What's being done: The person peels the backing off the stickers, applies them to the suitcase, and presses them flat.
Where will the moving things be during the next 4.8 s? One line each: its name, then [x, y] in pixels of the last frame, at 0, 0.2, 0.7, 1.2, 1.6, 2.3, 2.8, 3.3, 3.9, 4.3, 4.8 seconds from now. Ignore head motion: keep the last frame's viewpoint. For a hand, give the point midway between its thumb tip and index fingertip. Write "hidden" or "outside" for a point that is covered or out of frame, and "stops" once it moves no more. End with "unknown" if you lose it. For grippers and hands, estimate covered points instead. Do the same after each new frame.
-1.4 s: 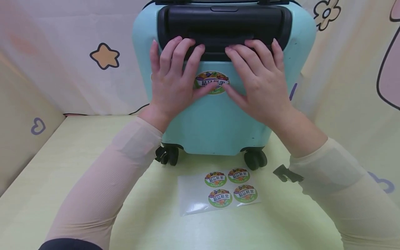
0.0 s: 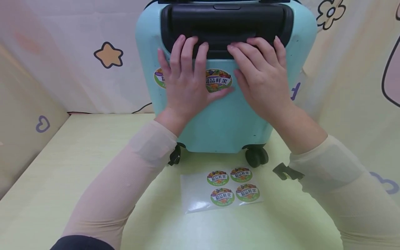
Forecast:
oval fruit sticker: [222, 197] [222, 197] [222, 197] [222, 197] [222, 197] [222, 197] [222, 197] [222, 197] [222, 197] [222, 197] [234, 202]
left hand: [221, 69] [219, 65] [221, 70] [218, 71] [217, 66] [208, 64] [212, 77] [214, 137] [204, 170] [203, 176] [211, 173]
right hand: [231, 63] [229, 62] [229, 63] [230, 63] [230, 62] [230, 63] [231, 64] [228, 138] [222, 178] [222, 183] [220, 183]

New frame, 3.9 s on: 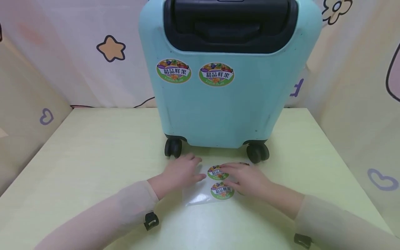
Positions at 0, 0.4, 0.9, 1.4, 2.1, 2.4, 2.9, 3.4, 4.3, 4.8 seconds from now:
glossy sticker backing sheet: [221, 183] [220, 182] [220, 187] [222, 189] [225, 185] [224, 187] [223, 189] [217, 190] [221, 195] [221, 195]
oval fruit sticker: [218, 172] [218, 172] [225, 176] [230, 176] [230, 173] [230, 174] [233, 170] [236, 168] [229, 160] [231, 146]
oval fruit sticker: [222, 190] [222, 190] [234, 196] [236, 197] [242, 190] [241, 191] [240, 196] [220, 197] [223, 203] [223, 203]
left hand: [205, 165] [204, 171] [212, 169] [216, 169] [219, 171] [219, 173] [213, 173] [202, 169] [226, 159] [223, 145]
right hand: [223, 174] [223, 179] [221, 178] [222, 177] [226, 175] [226, 176] [232, 175] [242, 166] [230, 157] [240, 146]

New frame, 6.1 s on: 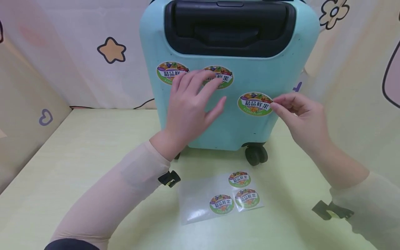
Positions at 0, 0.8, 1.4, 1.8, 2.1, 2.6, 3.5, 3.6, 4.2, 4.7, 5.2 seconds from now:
oval fruit sticker: [256, 103] [259, 85] [258, 83] stops
left hand: [224, 90] [238, 67] unknown
right hand: [270, 107] [273, 87] [272, 85] [272, 84] [272, 83] [272, 83] [271, 83] [271, 83] [271, 84] [273, 87] [245, 110]

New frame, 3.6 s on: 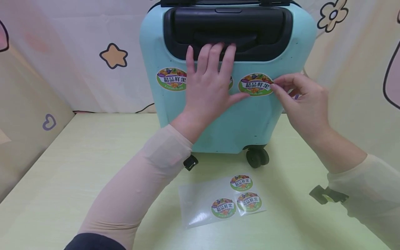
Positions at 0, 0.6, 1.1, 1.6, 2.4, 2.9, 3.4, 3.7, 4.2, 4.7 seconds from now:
left hand: [241, 75] [239, 67] [237, 66] [234, 65] [233, 66] stops
right hand: [270, 87] [270, 87] [272, 90] [244, 114] [242, 114] [257, 111] [236, 105] [254, 102] [236, 101] [247, 97]

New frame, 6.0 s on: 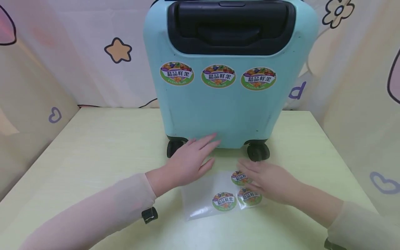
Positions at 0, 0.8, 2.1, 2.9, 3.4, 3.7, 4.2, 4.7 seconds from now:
glossy sticker backing sheet: [222, 194] [215, 181] [215, 171] stops
oval fruit sticker: [224, 201] [224, 201] [219, 176] [227, 168] [234, 159] [225, 163] [216, 157] [210, 150]
left hand: [218, 149] [217, 196] [216, 174] [209, 179] [215, 189] [213, 161] [213, 161] [202, 153]
right hand: [240, 173] [223, 181] [217, 177] [234, 162] [240, 153] [225, 157] [216, 157] [222, 146]

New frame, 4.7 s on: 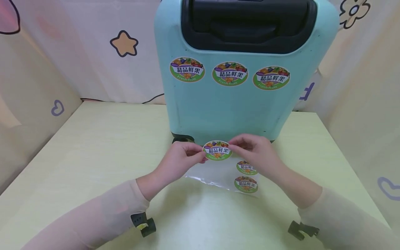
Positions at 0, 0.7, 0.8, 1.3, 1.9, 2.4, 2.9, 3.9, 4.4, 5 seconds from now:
oval fruit sticker: [217, 150] [192, 104] [189, 101] [188, 98] stops
left hand: [208, 152] [167, 86] [168, 84] [171, 85] [169, 84] [179, 79] [174, 80] [184, 81] [188, 89] [178, 85]
right hand: [229, 146] [206, 105] [203, 102] [200, 99] [204, 93] [232, 54] [229, 57] [229, 61] [227, 61] unknown

